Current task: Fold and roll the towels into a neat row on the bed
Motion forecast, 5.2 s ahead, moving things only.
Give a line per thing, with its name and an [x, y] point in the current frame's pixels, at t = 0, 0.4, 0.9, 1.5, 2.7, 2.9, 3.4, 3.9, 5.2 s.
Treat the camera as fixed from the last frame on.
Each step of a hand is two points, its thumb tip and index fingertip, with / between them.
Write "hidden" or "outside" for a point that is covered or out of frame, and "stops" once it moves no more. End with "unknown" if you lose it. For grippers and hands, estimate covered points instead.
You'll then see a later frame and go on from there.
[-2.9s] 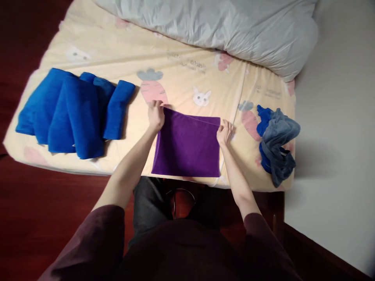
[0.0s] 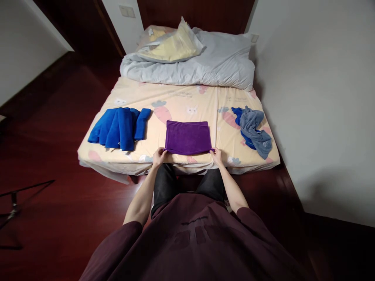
purple towel: [188, 138] [187, 141] [187, 143] [187, 142] [187, 143] [187, 143] [187, 142] [188, 144] [188, 146]
left hand: [166, 150]/[166, 150] [164, 152]/[164, 152] [163, 153]/[163, 153] [163, 153]/[163, 154] [168, 159]/[169, 153] [169, 161]/[172, 153] [167, 157]/[172, 152] stops
right hand: [210, 150]/[210, 150] [209, 150]/[212, 153] [210, 152]/[210, 153] [209, 151]/[211, 154] [208, 156]/[205, 152] [205, 159]/[203, 154] [210, 156]/[204, 151] [209, 154]/[208, 152] [208, 154]/[210, 156]

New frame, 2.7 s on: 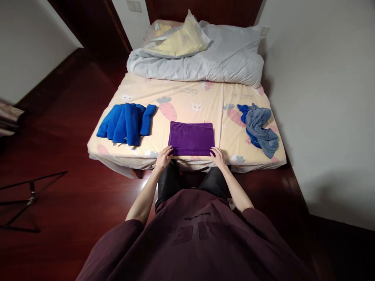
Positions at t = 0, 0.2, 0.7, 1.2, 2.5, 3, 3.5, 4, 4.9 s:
right hand: [211, 153]/[209, 150] [209, 156]/[207, 151] [213, 154]/[208, 148] [213, 152]/[212, 150] [212, 152]/[214, 154] [213, 152]/[215, 153] [213, 152]/[217, 155] [213, 152]/[216, 154] [212, 158]/[209, 151]

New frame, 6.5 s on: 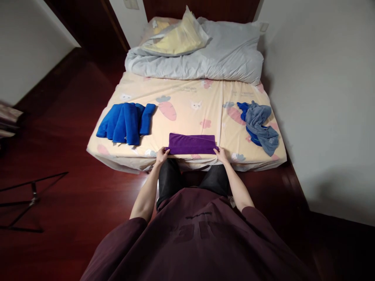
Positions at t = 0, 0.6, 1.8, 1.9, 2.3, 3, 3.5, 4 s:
left hand: [171, 149]/[169, 149] [168, 148]/[168, 149] [168, 147]/[168, 146] [168, 148]/[168, 144] [174, 155]/[177, 146] [171, 151]/[172, 147] [170, 144]/[170, 144] [171, 142]/[170, 144]

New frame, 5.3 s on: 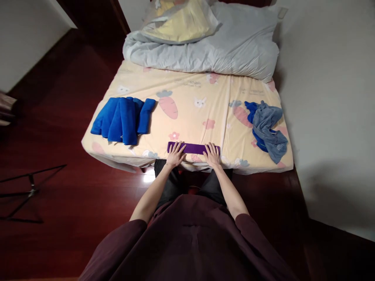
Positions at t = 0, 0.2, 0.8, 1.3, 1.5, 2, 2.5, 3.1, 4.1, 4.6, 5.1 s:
purple towel: [194, 149] [193, 149] [193, 149] [194, 148] [194, 146] [195, 138] [175, 129] [140, 116] [138, 117] [136, 114] [143, 113]
left hand: [185, 155]/[186, 145] [183, 154]/[183, 144] [184, 158]/[186, 157] [180, 141]/[180, 143] [175, 138]/[174, 137] [189, 125]/[186, 119] [178, 146]/[175, 131] [149, 138]/[145, 132] [148, 140]/[142, 131] [147, 140]/[135, 130] [159, 138]/[161, 132]
right hand: [204, 152]/[205, 144] [204, 152]/[205, 144] [204, 152]/[206, 144] [205, 152]/[206, 145] [206, 153]/[207, 145] [186, 133]/[188, 123] [160, 124]/[168, 119] [108, 109]/[122, 105] [111, 111]/[124, 97] [119, 115]/[133, 96] [164, 168]/[167, 155]

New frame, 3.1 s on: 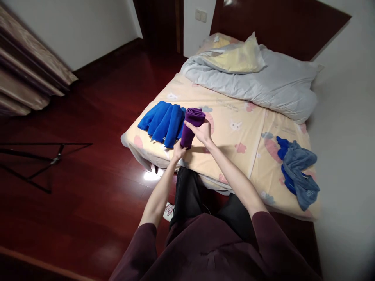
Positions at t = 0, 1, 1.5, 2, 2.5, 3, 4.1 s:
grey-blue towel: [299, 171] [299, 171] [299, 171] [299, 171] [299, 171] [299, 171] [307, 171]
left hand: [188, 147]/[185, 140] [185, 149]/[182, 139] [186, 149]/[178, 137] [195, 150]/[197, 144] [184, 143]/[185, 141] [184, 150]/[184, 149] [211, 201]/[211, 203]
right hand: [183, 120]/[189, 118] [180, 120]/[190, 110] [181, 125]/[195, 111] [194, 180]/[197, 168] [223, 205]/[222, 198] [234, 202]/[232, 196] [310, 181]/[305, 178]

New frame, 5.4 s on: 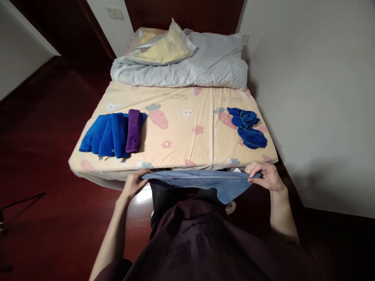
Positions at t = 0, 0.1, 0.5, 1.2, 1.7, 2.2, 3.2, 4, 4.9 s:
grey-blue towel: [200, 181] [198, 179] [178, 174] [172, 181] [187, 165] [190, 168] [186, 123] [192, 144] [191, 144]
left hand: [149, 178]/[153, 174] [136, 179]/[142, 174] [112, 186]/[115, 183] [85, 167]/[86, 177] [106, 155]/[103, 152] [109, 161]/[108, 162] [123, 130]/[123, 131] [144, 166]/[150, 164] [157, 161]/[158, 155]
right hand: [246, 179]/[250, 178] [246, 177]/[250, 177] [244, 164]/[250, 167] [244, 173]/[245, 171] [257, 154]/[257, 154] [265, 160]/[267, 161] unknown

